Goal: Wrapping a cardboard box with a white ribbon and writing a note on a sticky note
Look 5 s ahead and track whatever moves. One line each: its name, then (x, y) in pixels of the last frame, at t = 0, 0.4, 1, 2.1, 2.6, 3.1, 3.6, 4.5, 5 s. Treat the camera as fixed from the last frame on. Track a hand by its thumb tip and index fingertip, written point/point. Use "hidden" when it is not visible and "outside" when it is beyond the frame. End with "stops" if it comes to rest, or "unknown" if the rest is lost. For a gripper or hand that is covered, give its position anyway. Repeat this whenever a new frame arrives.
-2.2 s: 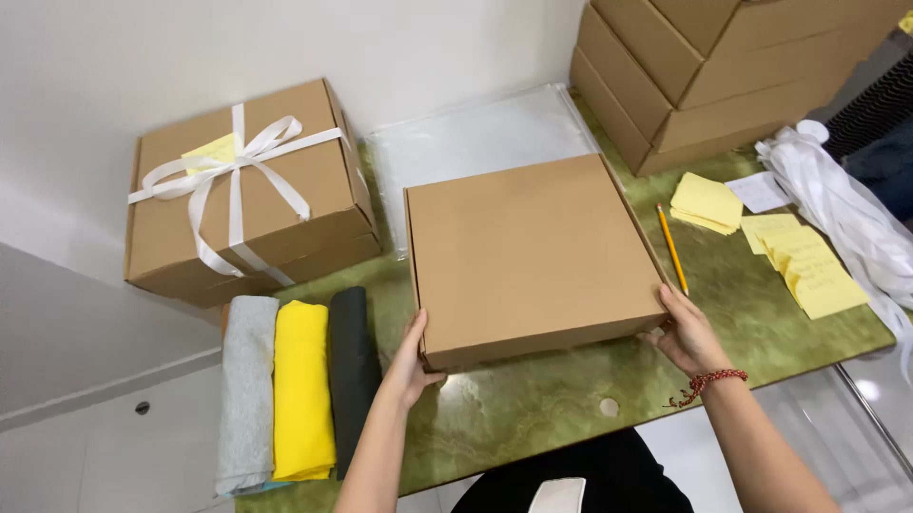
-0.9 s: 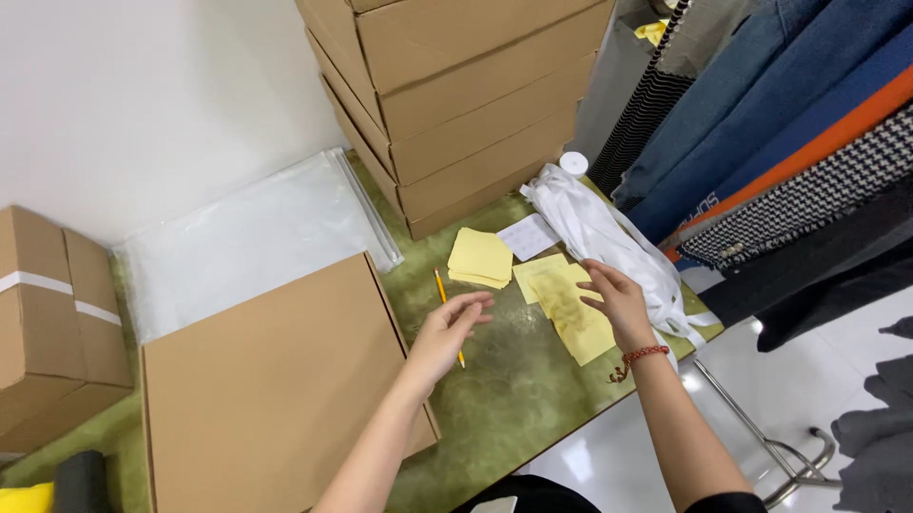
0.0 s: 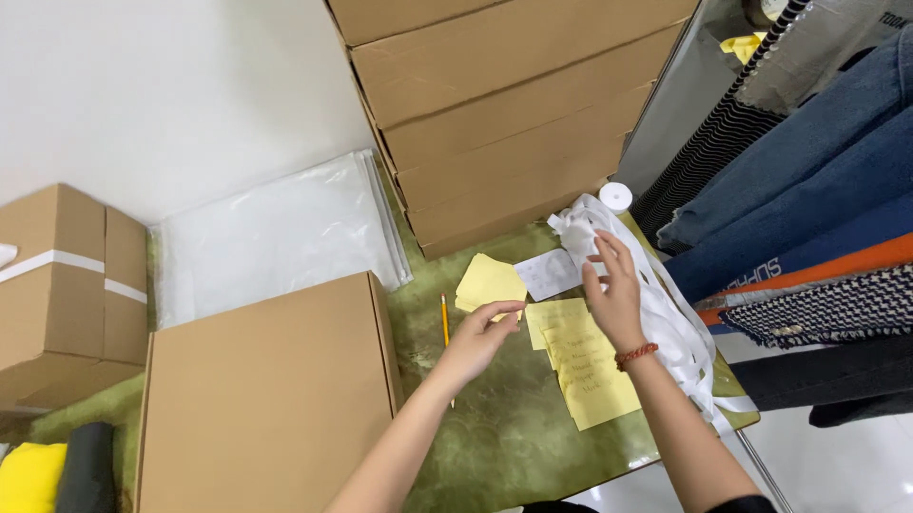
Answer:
length of white ribbon: hidden (548, 275) (535, 336) (306, 341) (442, 320) (471, 315) (339, 304) (455, 351) (449, 302)
left hand: (516, 322)/(525, 308) (544, 326)/(546, 278) (516, 320)/(500, 301) (92, 292)/(29, 280) (513, 354)/(516, 304) (521, 343)/(516, 337) (236, 295)/(251, 305) (530, 321)/(514, 291) (470, 253)/(475, 265)
right hand: (588, 264)/(598, 234) (545, 335)/(551, 297) (515, 369)/(504, 361) (624, 308)/(608, 274) (602, 321)/(593, 290) (577, 339)/(577, 293) (598, 313)/(601, 283) (587, 337)/(594, 302) (612, 313)/(617, 278)

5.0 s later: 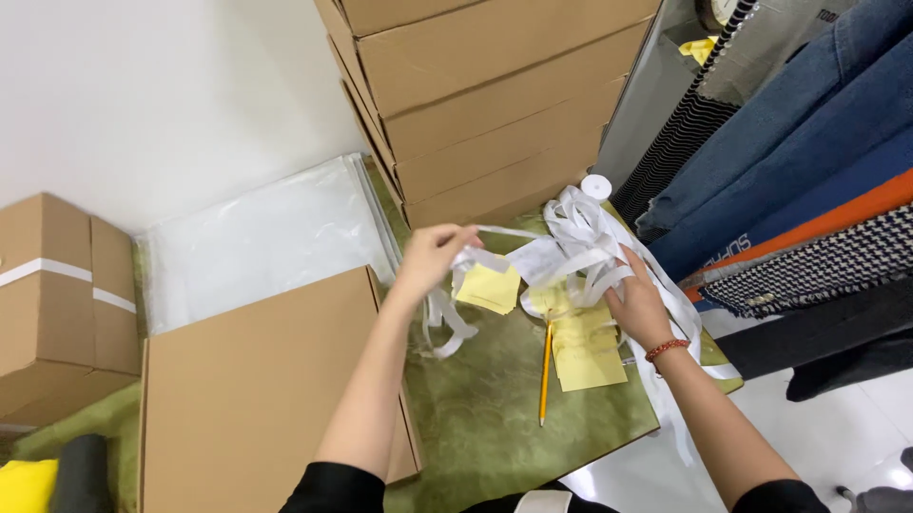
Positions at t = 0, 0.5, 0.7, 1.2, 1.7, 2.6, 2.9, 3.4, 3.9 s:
length of white ribbon: (459, 278) (301, 289) (294, 336) outside outside outside outside outside outside
left hand: (478, 230)/(482, 242) (248, 216)/(279, 222) (272, 263)/(301, 273) outside outside outside outside outside outside
right hand: (607, 287)/(609, 254) (609, 283)/(598, 287) (552, 283)/(540, 278) (201, 503)/outside (190, 500)/(185, 508) outside outside outside outside

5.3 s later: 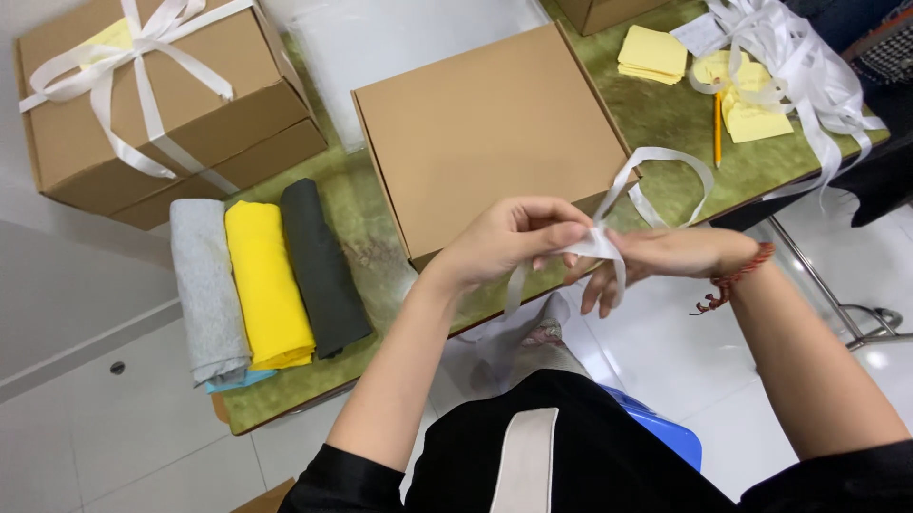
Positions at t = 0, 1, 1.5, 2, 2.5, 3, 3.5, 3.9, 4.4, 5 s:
flat brown cardboard box: (489, 143) (489, 143) (489, 143) (489, 143) (489, 143) (489, 143) (495, 135) (517, 130) (488, 27) (491, 7)
length of white ribbon: (599, 242) (584, 198) (545, 205) (508, 146) (490, 137) (490, 145) (494, 144) (495, 119) (395, 224) (551, 106)
left hand: (582, 234)/(594, 237) (568, 188)/(572, 194) (480, 222)/(466, 238) (387, 171)/(361, 188) (363, 165)/(358, 180) (365, 179)/(368, 191) (377, 189)/(382, 197) (369, 193)/(379, 195) (350, 169)/(363, 176) (432, 154)/(432, 152)
right hand: (600, 230)/(563, 284) (605, 195)/(605, 219) (614, 185)/(642, 209) (638, 120)/(645, 138) (612, 106)/(610, 112) (603, 114)/(608, 114) (595, 115)/(599, 119) (610, 95)/(599, 101) (616, 53)/(606, 64) (563, 88)/(562, 97)

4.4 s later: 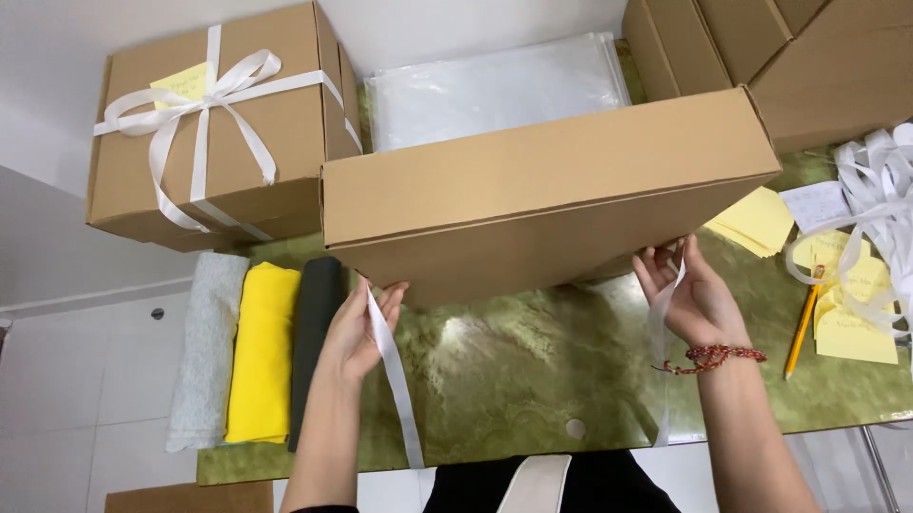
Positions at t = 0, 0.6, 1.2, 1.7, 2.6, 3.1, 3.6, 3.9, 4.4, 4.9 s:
length of white ribbon: (391, 356) (600, 268) (536, 285) (533, 280) (532, 285) (527, 283) (525, 284) (522, 283) stops
left hand: (367, 278)/(380, 284) (455, 283)/(459, 274) (533, 277)/(525, 273) (537, 276)/(535, 283) (533, 302)/(530, 260) (513, 287)/(507, 273) (503, 305)/(498, 312) (476, 350)/(472, 366) outside (472, 280)/(467, 260)
right hand: (694, 235)/(678, 242) (621, 248)/(617, 256) (537, 262)/(543, 272) (524, 264)/(529, 271) (531, 264)/(540, 287) (530, 265)/(536, 286) (542, 272)/(553, 280) (542, 266)/(549, 275) (540, 276)/(543, 287) (537, 276)/(540, 291)

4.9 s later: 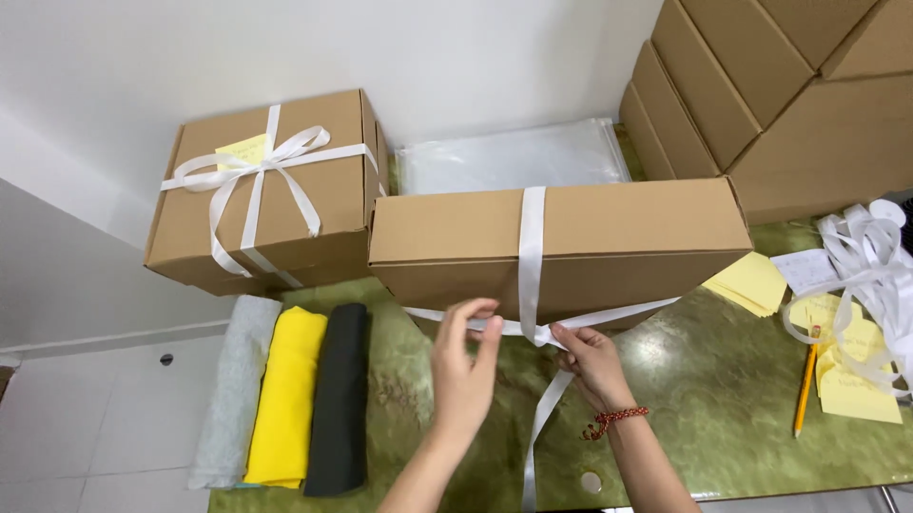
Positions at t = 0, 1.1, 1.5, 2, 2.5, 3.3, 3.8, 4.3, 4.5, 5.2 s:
flat brown cardboard box: (553, 256) (553, 256) (553, 256) (549, 258) (552, 262) (554, 257) (553, 244) (523, 204) (509, 194) (492, 308)
length of white ribbon: (534, 328) (550, 321) (547, 312) (533, 321) (530, 300) (531, 294) (531, 288) (498, 251) (478, 254) (423, 377)
left hand: (499, 319)/(494, 302) (538, 250)/(528, 245) (529, 226)/(514, 228) (529, 224)/(528, 181) (537, 231)/(547, 198) (546, 272)/(543, 187) (553, 259)/(547, 172) (483, 197)/(464, 117) (432, 207)/(427, 113) (324, 389)/(342, 233)
right hand: (551, 324)/(554, 338) (559, 335)/(552, 339) (534, 347)/(535, 350) (508, 355)/(505, 361) (506, 321)/(504, 326) (511, 335)/(508, 339) (512, 332)/(510, 336) (567, 335)/(561, 341) (551, 324)/(552, 300) (540, 294)/(517, 281)

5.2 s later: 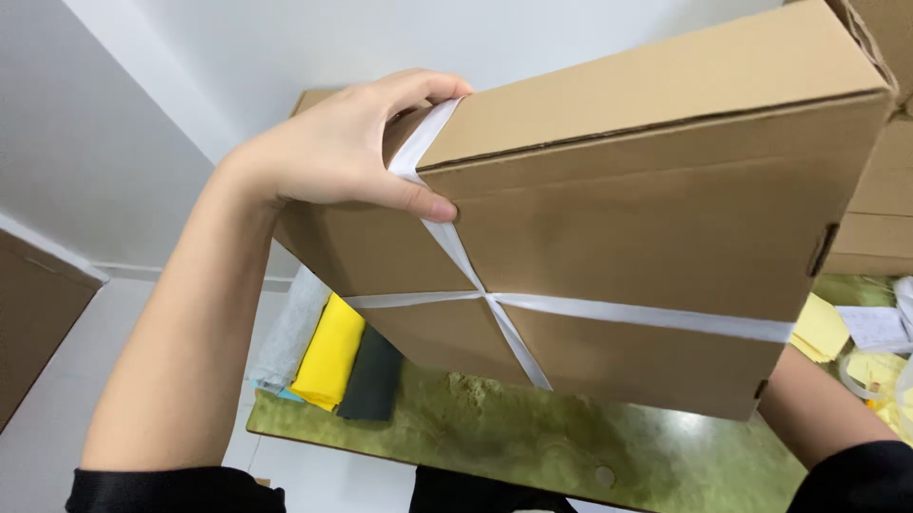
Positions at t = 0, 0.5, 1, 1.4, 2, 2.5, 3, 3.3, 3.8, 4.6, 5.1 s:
flat brown cardboard box: (564, 235) (532, 350) (564, 350) (576, 335) stops
length of white ribbon: (486, 295) (526, 296) (558, 314) (580, 324) (585, 333) (588, 333) (585, 329) (586, 326) (582, 317) (582, 326) (580, 329)
left hand: (447, 215)/(478, 115) (506, 384)/(529, 288) (555, 413)/(568, 400) (577, 438)/(581, 395) (580, 383)/(578, 361) (576, 381)/(579, 331) (583, 372)/(602, 349) (582, 363)/(600, 339) (574, 357)/(582, 306) (576, 341)/(559, 307) (577, 326)/(569, 324)
right hand: (597, 267)/(574, 258) (608, 236)/(569, 235) (598, 306)/(573, 288) (600, 335)/(589, 319) (591, 367)/(604, 349) (591, 371)/(593, 373) (623, 308)/(617, 296) (586, 252)/(578, 233) (590, 230)/(581, 228) (594, 248)/(601, 237) (586, 321)/(595, 322)

